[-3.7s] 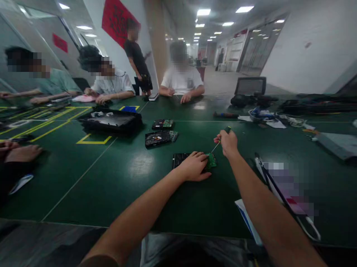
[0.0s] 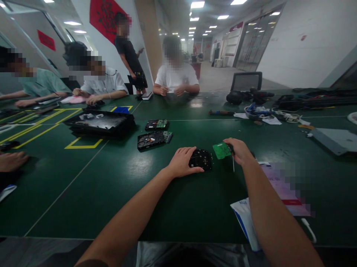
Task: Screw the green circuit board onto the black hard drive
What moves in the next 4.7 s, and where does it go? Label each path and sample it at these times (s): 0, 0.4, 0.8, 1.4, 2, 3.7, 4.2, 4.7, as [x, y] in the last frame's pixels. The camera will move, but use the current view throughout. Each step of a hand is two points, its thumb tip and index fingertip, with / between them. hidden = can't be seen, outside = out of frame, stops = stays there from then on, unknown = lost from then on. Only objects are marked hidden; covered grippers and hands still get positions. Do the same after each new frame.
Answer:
green circuit board: [221, 151] [214, 150] [214, 150] [205, 154] [199, 155] [199, 153] [202, 160] [201, 152]
black hard drive: [198, 159] [192, 161] [192, 161] [192, 160] [194, 159] [195, 159] [198, 167] [196, 156]
screwdriver with green and yellow handle: [233, 155] [227, 155] [227, 155] [223, 158] [213, 149] [224, 155] [227, 163] [225, 154]
left hand: [203, 171]/[198, 147] [159, 148]/[150, 147] [158, 146]/[153, 145] [199, 175]/[190, 146] [195, 170]/[196, 156] [197, 168]/[195, 155] [197, 173]/[198, 155] [197, 165]/[199, 149]
right hand: [224, 141]/[225, 142] [218, 142]/[219, 142] [218, 142]/[219, 142] [210, 149]/[208, 144] [204, 151]/[204, 147] [218, 140]/[217, 141] [220, 144]/[220, 146] [217, 138]/[216, 140]

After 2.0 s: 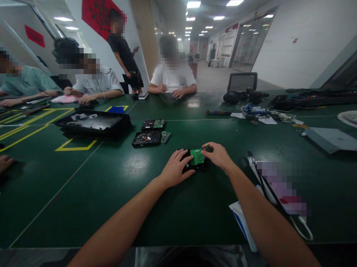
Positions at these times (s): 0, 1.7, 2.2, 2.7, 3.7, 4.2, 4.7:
green circuit board: [197, 156] [197, 156] [200, 163] [199, 154] [199, 150] stops
black hard drive: [192, 160] [193, 160] [196, 168] [194, 157] [194, 154] stops
screwdriver with green and yellow handle: [211, 150] [222, 155] [226, 164] [223, 155] [216, 152] stops
left hand: [193, 171]/[194, 157] [195, 169]/[193, 156] [195, 175]/[196, 156] [196, 166]/[197, 150] [194, 164]/[197, 148] [200, 164]/[199, 148] [198, 162]/[194, 144]
right hand: [202, 151]/[202, 148] [216, 140]/[215, 141] [218, 145]/[218, 146] [215, 139]/[214, 141] [210, 157]/[208, 150] [210, 153]/[209, 153] [210, 159]/[209, 152]

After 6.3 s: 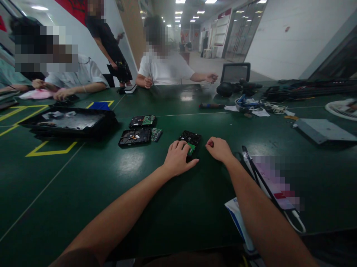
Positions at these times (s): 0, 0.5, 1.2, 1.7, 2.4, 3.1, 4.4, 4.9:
green circuit board: [189, 149] [187, 148] [185, 148] [185, 147] [182, 147] [178, 144] [186, 145] [187, 149]
black hard drive: [189, 144] [189, 144] [188, 144] [188, 143] [185, 144] [185, 146] [180, 151] [181, 148]
left hand: [196, 159]/[191, 148] [190, 157]/[185, 144] [188, 155]/[183, 142] [187, 156]/[183, 142] [182, 157]/[182, 143] [178, 153]/[181, 147] [191, 160]/[190, 148] [174, 156]/[188, 153]
right hand: [207, 145]/[208, 145] [208, 145]/[208, 146] [208, 145]/[209, 145] [208, 141]/[209, 143] [196, 141]/[194, 140] [196, 137]/[196, 138] [194, 139]/[194, 139] [193, 140]/[192, 140]

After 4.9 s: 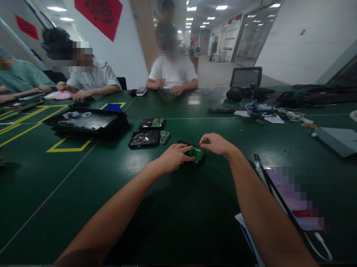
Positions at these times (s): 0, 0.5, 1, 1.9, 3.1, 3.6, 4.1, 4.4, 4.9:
green circuit board: [195, 154] [194, 155] [193, 161] [184, 155] [188, 156] stops
screwdriver with green and yellow handle: [208, 142] [208, 142] [209, 141] [212, 138] hidden hidden hidden hidden [200, 141]
left hand: [182, 161]/[196, 158] [190, 170]/[188, 149] [200, 172]/[191, 152] [190, 164]/[186, 144] [184, 160]/[191, 152] [185, 159]/[190, 149] [184, 160]/[190, 154] stops
right hand: [202, 146]/[201, 145] [202, 146]/[201, 146] [201, 158]/[200, 158] [204, 142]/[203, 142] [194, 147]/[193, 148] [193, 147]/[192, 148] [194, 146]/[193, 148] [193, 147]/[193, 148] [194, 144]/[194, 145]

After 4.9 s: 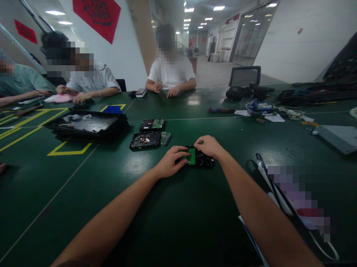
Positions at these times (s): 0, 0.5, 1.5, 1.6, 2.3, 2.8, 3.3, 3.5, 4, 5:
screwdriver with green and yellow handle: [201, 142] [214, 135] [203, 130] [205, 130] [204, 125] [215, 125] [223, 132] [223, 131] [223, 128] [207, 128]
left hand: [186, 161]/[192, 154] [186, 160]/[192, 153] [191, 168]/[191, 146] [191, 170]/[192, 147] [191, 169]/[191, 148] [191, 169]/[192, 147] [191, 169]/[192, 147] [191, 169]/[191, 147] [191, 169]/[192, 147] [195, 170]/[193, 148]
right hand: [196, 144]/[196, 146] [210, 130]/[207, 122] [197, 125]/[202, 119] [200, 124]/[204, 119] [199, 115]/[204, 111] [216, 115]/[219, 114] [228, 120]/[230, 122] [229, 120]/[230, 122] [229, 115]/[230, 118] [207, 118]/[210, 116]

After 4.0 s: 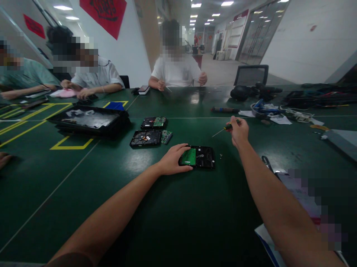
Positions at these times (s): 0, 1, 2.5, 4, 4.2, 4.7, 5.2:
screwdriver with green and yellow handle: [225, 128] [209, 128] [211, 129] [207, 132] stops
left hand: [191, 169]/[192, 147] [195, 171]/[194, 149] [194, 163]/[199, 154] stops
right hand: [233, 116]/[233, 118] [210, 118]/[213, 116] [205, 130]/[205, 125] [202, 131]/[204, 129] stops

